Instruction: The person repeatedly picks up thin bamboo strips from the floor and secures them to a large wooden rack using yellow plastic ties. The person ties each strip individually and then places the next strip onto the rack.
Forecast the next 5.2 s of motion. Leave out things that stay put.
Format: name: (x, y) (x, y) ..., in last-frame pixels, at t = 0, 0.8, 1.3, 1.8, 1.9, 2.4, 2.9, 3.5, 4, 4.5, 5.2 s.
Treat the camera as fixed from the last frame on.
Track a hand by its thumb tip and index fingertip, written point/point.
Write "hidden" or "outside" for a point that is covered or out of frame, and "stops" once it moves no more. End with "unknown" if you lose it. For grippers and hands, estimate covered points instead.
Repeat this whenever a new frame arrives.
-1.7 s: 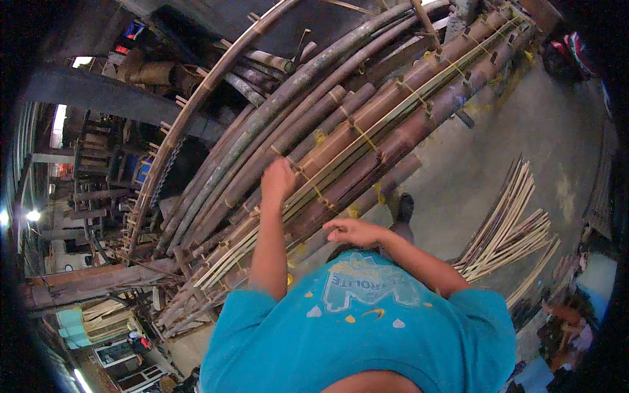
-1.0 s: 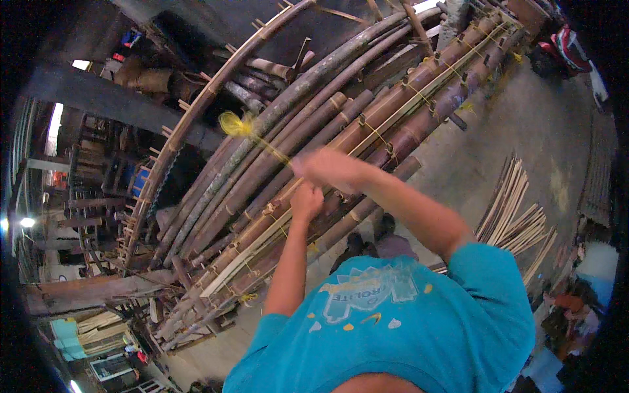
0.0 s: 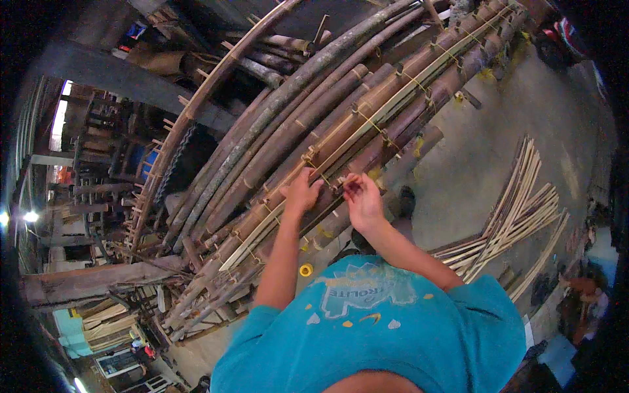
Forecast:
yellow plastic tie: (274, 218) (274, 218) (288, 201) (268, 213) (229, 228) (278, 223) stops
yellow plastic tie: (252, 253) (252, 253) (252, 253) (252, 253) (252, 253) (252, 253) (242, 252) (203, 256) (212, 269) (170, 308) (170, 308)
yellow plastic tie: hidden hidden hidden hidden hidden hidden hidden hidden hidden (221, 295) (207, 268)
left hand: (318, 180)/(312, 176) (316, 169)/(318, 170) (289, 140)/(288, 135) (282, 209)/(276, 202) (275, 207)/(272, 199) (272, 206)/(274, 205) (246, 183)/(247, 180) (250, 237)/(250, 234) (227, 207)/(236, 208) (220, 253)/(219, 249) (229, 260)/(235, 258)
right hand: (342, 187)/(338, 188) (338, 232)/(349, 228) (325, 236)/(322, 224) (226, 226)/(233, 225) (213, 229)/(225, 229) (288, 262)/(299, 260) (280, 273)/(278, 264) (220, 220)/(230, 209) (262, 277)/(274, 278) (257, 279)/(252, 286) (206, 269)/(218, 275)

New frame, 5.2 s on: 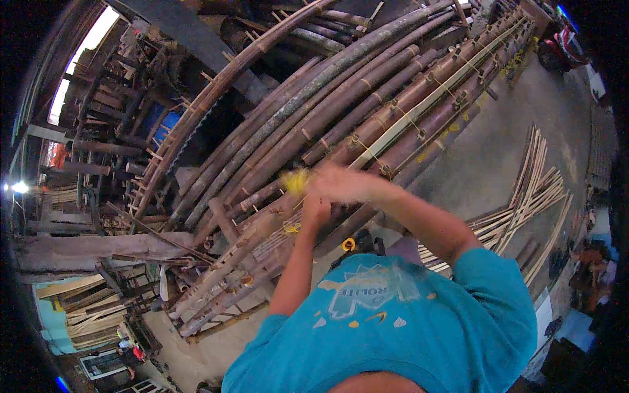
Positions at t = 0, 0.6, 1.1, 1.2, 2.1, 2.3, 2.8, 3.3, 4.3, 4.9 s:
long thin bamboo strip: hidden hidden hidden hidden (502, 225) (502, 225) (504, 215) (501, 214) (604, 182) (587, 173)
yellow plastic tie: (301, 192) (332, 187) hidden hidden hidden hidden hidden hidden hidden hidden
left hand: (327, 186)/(330, 187) (309, 145)/(304, 148) (342, 104)/(330, 103) (402, 81)/(392, 77) (509, 204)/(508, 204) (508, 209)/(512, 208) (513, 215)/(511, 209) (507, 212)/(505, 207) (544, 173)/(542, 170) (529, 144)/(523, 138)
right hand: (309, 186)/(319, 199) (353, 219)/(358, 225) (458, 201)/(453, 210) (471, 194)/(468, 200) (511, 224)/(508, 227) (505, 223)/(503, 228) (500, 234)/(501, 237) (496, 235)/(499, 239) (604, 179)/(604, 182) unknown

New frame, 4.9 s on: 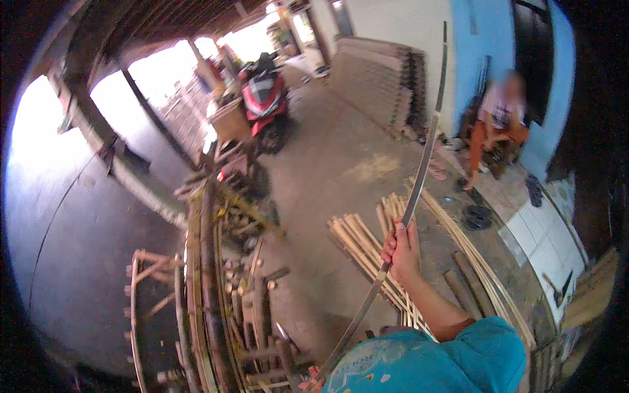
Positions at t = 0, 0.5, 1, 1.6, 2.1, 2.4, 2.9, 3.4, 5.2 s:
long thin bamboo strip: (383, 273) (341, 301) (298, 356) outside outside outside outside outside (188, 316)
left hand: (321, 361)/(315, 354) outside outside outside unknown
right hand: (400, 225)/(396, 224) (340, 240)/(338, 241) (311, 202)/(305, 208) (222, 253)/(220, 246) (193, 264)/(200, 275) (216, 329)/(218, 336) (203, 240)/(202, 243) (142, 268)/(143, 269) (170, 234)/(179, 240)

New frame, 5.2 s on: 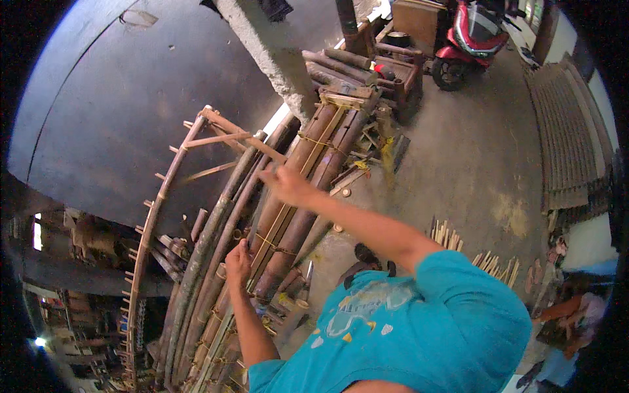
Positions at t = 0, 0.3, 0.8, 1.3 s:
long thin bamboo strip: (231, 298) (244, 257) (270, 222) (275, 210)
yellow plastic tie: (316, 141) (333, 149) (316, 145) (316, 145)
left hand: (246, 242)/(250, 250) (274, 210)/(271, 210) (311, 157)/(309, 155) (312, 158)/(309, 157)
right hand: (264, 174)/(275, 183) (358, 164)/(362, 158) (373, 192)/(377, 191) (346, 162)/(343, 172)

